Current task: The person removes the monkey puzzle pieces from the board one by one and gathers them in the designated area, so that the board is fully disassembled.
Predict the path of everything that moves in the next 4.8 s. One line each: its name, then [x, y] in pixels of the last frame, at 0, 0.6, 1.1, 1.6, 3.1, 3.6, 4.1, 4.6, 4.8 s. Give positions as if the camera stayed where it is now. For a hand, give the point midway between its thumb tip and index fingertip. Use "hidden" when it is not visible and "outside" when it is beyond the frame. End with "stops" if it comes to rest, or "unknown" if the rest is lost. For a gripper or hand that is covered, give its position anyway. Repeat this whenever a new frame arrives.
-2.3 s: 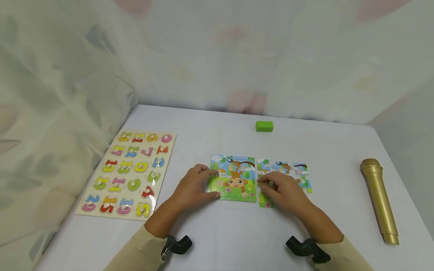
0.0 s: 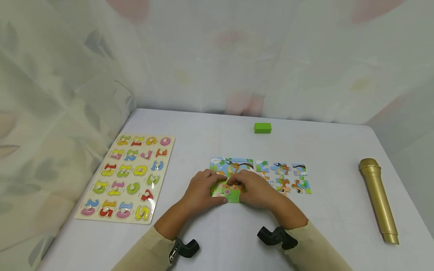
green monkey puzzle piece with pink flower: [231, 196] [231, 196] [231, 196] [231, 196] [252, 198] [271, 200] [283, 203] [287, 205] [287, 205]
right hand: [231, 191] [228, 189] [227, 189] [227, 190] [248, 193] [267, 194] [279, 197] [283, 201] [282, 201]

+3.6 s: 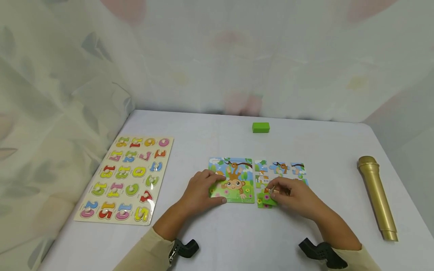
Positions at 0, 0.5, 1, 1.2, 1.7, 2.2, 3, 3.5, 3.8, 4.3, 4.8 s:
green monkey puzzle piece with pink flower: [269, 199] [281, 202] [286, 204] stops
right hand: [266, 194] [277, 196] [282, 200] [281, 200] [280, 201] [280, 199] [267, 189] [247, 184] [242, 185] stops

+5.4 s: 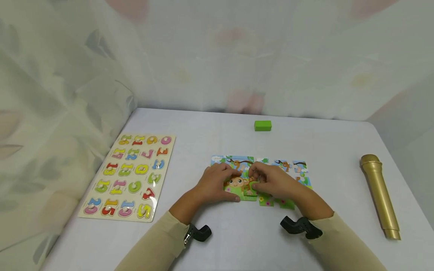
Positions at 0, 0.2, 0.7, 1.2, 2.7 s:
green corner monkey puzzle piece: [250, 188] [254, 188] [269, 190] [280, 194] [309, 203]
right hand: [246, 182] [251, 182] [263, 186] [277, 188] [306, 195]

